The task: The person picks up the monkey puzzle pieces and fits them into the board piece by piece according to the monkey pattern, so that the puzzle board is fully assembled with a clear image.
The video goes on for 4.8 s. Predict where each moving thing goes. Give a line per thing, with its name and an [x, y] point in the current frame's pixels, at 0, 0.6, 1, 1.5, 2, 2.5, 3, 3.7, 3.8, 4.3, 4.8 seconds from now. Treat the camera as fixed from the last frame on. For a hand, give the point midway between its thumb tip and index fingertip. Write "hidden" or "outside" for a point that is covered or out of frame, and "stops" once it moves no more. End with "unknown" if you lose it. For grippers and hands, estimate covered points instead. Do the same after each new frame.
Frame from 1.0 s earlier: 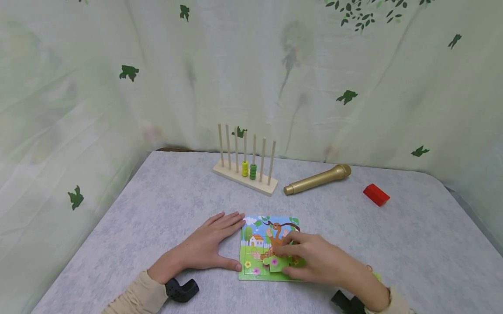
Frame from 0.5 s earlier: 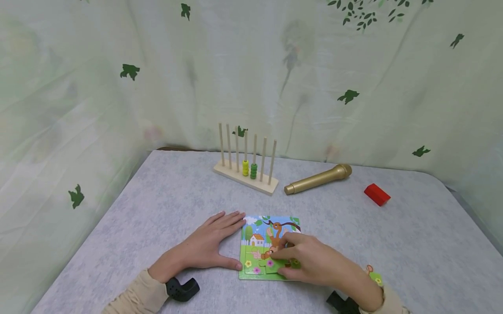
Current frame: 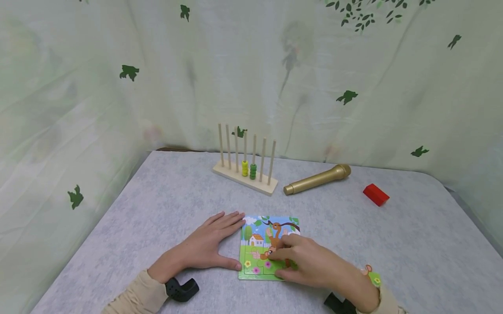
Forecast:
green puzzle piece with yellow flower: [373, 278] [373, 278] [373, 278] [373, 278] [373, 278] [373, 278] [372, 278] [369, 277] [366, 275] [349, 264] [329, 256]
right hand: [264, 268] [287, 262] [304, 260] [322, 260] [332, 264] [343, 274] [353, 278] [351, 277] [348, 275] [330, 264] [313, 260]

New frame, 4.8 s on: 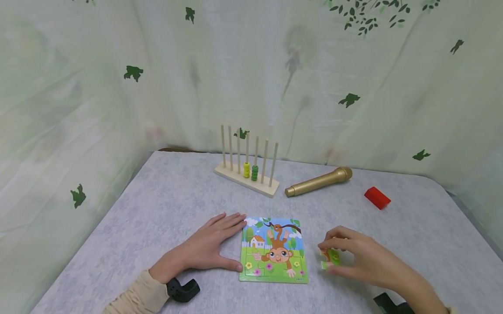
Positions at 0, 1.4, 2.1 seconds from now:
green puzzle piece with yellow flower: [331, 258] [297, 262] [294, 266]
right hand: [315, 262] [281, 264] [277, 270]

